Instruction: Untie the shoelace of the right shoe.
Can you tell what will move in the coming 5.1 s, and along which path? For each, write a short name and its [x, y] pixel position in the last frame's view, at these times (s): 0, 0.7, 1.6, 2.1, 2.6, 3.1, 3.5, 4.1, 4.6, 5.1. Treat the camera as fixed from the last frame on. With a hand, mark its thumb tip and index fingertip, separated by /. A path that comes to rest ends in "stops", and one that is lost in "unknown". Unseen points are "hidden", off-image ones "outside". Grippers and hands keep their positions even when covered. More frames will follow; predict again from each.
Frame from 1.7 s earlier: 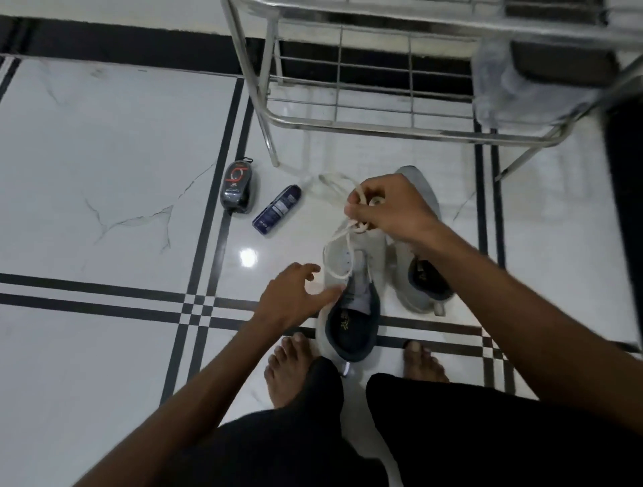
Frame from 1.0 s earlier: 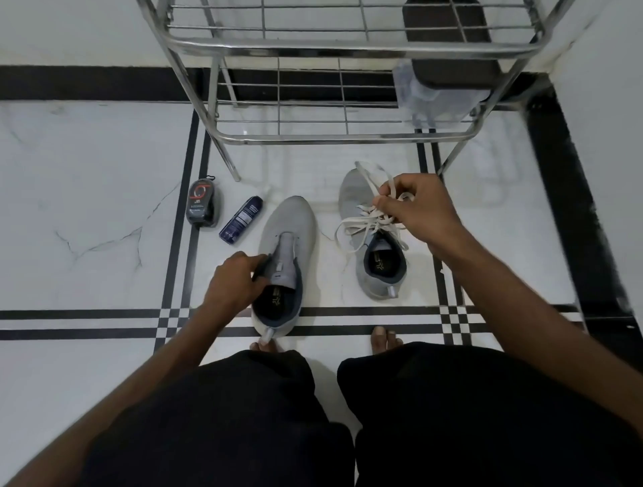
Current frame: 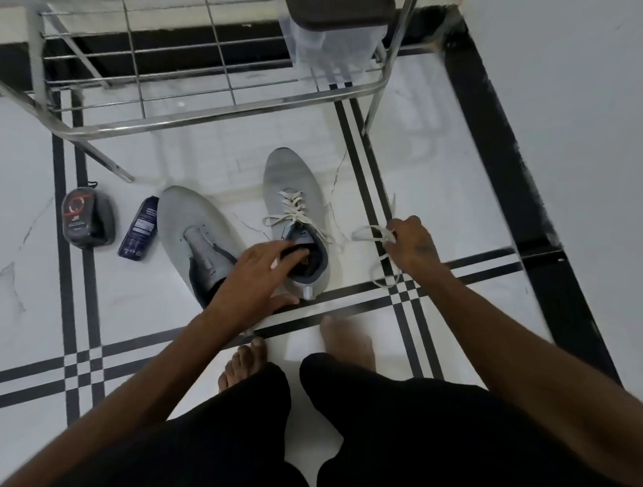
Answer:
grey sneaker (left foot): [204, 253] [190, 260] [175, 270] stops
grey sneaker (right foot): [297, 221] [290, 228] [287, 244] [288, 248] stops
white shoelace: [293, 212] [293, 212] [282, 229] [281, 233] [285, 233] [272, 232] [285, 231] [290, 231] [287, 231] [285, 233]
left hand: [294, 302]/[298, 253] [220, 296]/[223, 265] [280, 238]/[273, 241] [267, 232]/[267, 234] [279, 241]/[277, 245] [166, 207]/[149, 204] [288, 244]/[283, 245] [282, 231]/[281, 228] [282, 247]/[275, 235] [283, 229]/[287, 221]
right hand: [388, 242]/[390, 233] [313, 257]/[303, 221] [293, 237]/[291, 234] [288, 256]/[286, 237] [287, 264]/[285, 236] [286, 258]/[282, 243] [311, 206]/[303, 219] [291, 240]/[296, 249] [300, 223]/[300, 229] [285, 267]/[315, 210]

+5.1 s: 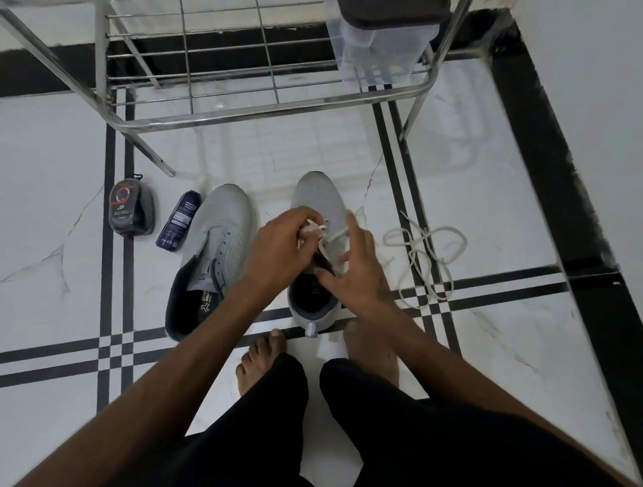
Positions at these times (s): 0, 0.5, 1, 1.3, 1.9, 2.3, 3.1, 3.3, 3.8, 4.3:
white shoelace: [320, 233] [310, 237] [314, 232] [318, 232] [310, 237] [320, 234] [303, 238] [313, 240] stops
left hand: [317, 229]/[321, 221] [261, 231]/[235, 198] [311, 264]/[313, 242] [311, 234]/[305, 241] [285, 222]/[287, 216] [315, 240]/[313, 240] [258, 219]/[260, 221] [312, 253]/[310, 231] [265, 231]/[254, 213] [294, 277]/[295, 245]
right hand: [315, 268]/[349, 213] [324, 254]/[324, 238] [317, 264]/[329, 241] [338, 269]/[344, 250] [332, 265]/[337, 241] [333, 264]/[330, 244] [337, 266]/[328, 239] [333, 270]/[325, 241] [336, 272]/[340, 234] [325, 249]/[323, 245]

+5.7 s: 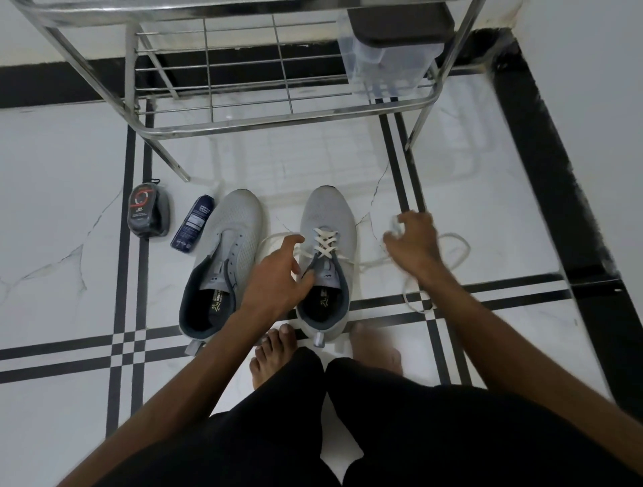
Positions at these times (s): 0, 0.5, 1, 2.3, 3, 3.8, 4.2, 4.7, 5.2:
white shoelace: [330, 245] [327, 239] [329, 239] [314, 249] [332, 244] [318, 242] [319, 244] [320, 245] [332, 248]
left hand: [313, 270]/[303, 237] [294, 233]/[294, 235] [312, 236]/[314, 236] [272, 238]/[278, 239] [306, 273]/[304, 281] [309, 277]/[299, 291] [308, 279]/[298, 291] [308, 280]/[299, 293] [329, 249]/[329, 240]
right hand: [387, 232]/[397, 221] [346, 271]/[351, 257] [346, 271]/[345, 256] [350, 272]/[345, 255] [379, 217]/[380, 226] [321, 262]/[325, 259] [316, 268]/[320, 258] [316, 264]/[321, 253] [332, 272]/[353, 242]

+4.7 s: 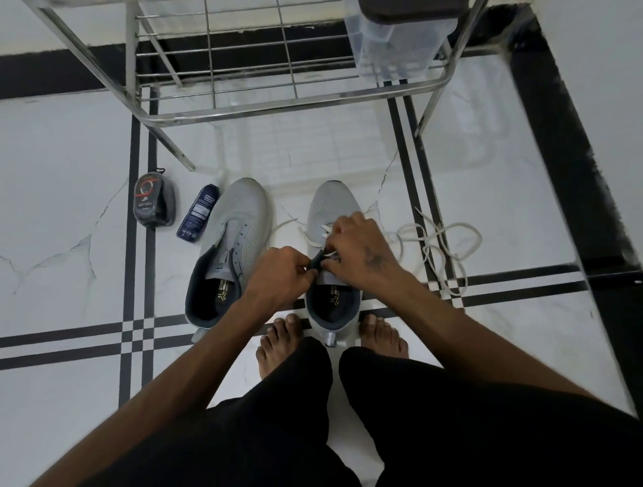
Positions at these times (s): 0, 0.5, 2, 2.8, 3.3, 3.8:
left hand: [313, 270]/[304, 283] [335, 239]/[335, 230] [254, 217]/[254, 209] [332, 252]/[324, 234] [323, 252]/[321, 231] [313, 257]/[307, 224]
right hand: [321, 254]/[326, 242] [337, 262]/[359, 232] [353, 261]/[354, 255] [337, 247]/[336, 231] [386, 218]/[382, 222] [396, 210]/[395, 202]

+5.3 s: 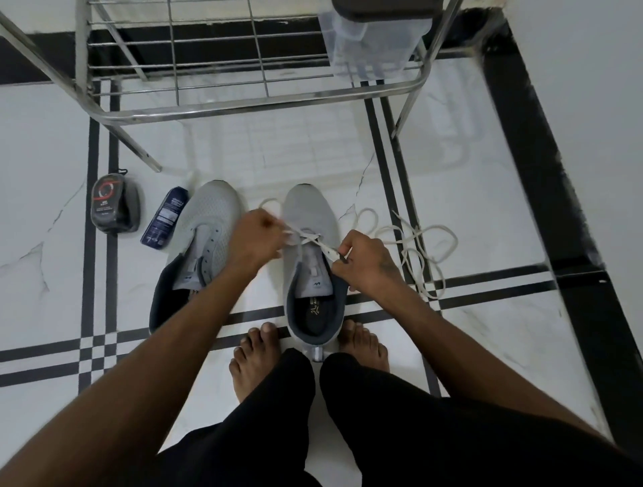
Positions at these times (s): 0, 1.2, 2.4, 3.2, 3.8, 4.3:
white shoelace: [309, 239] [291, 238] [295, 238] [272, 227] [291, 242] [305, 247]
left hand: [281, 225]/[283, 231] [229, 203]/[232, 203] [273, 220]/[276, 216] [316, 272]/[304, 239] [300, 269]/[295, 240] [292, 273]/[291, 240]
right hand: [334, 262]/[340, 255] [332, 267]/[336, 260] [331, 269]/[338, 264] [317, 247]/[320, 245] [313, 255]/[308, 241] [370, 230]/[371, 212]

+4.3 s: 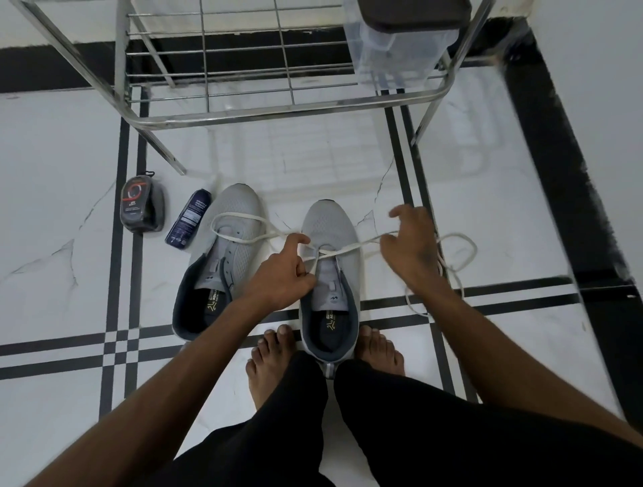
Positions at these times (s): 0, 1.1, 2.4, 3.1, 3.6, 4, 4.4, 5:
white shoelace: [323, 251] [326, 251] [318, 251] [318, 248] [315, 236] [283, 236] [310, 242] [294, 238]
left hand: [311, 277]/[311, 244] [314, 277]/[309, 250] [301, 245]/[295, 250] [302, 239]/[300, 246] [292, 228]/[296, 228] [338, 244]/[341, 236] [288, 228]/[282, 230] [319, 241]/[323, 237]
right hand: [389, 236]/[391, 218] [357, 239]/[349, 240] [330, 259]/[328, 243] [343, 266]/[352, 266] [348, 259]/[358, 262] [349, 273]/[353, 265] [344, 264]/[354, 263] [350, 268]/[356, 263]

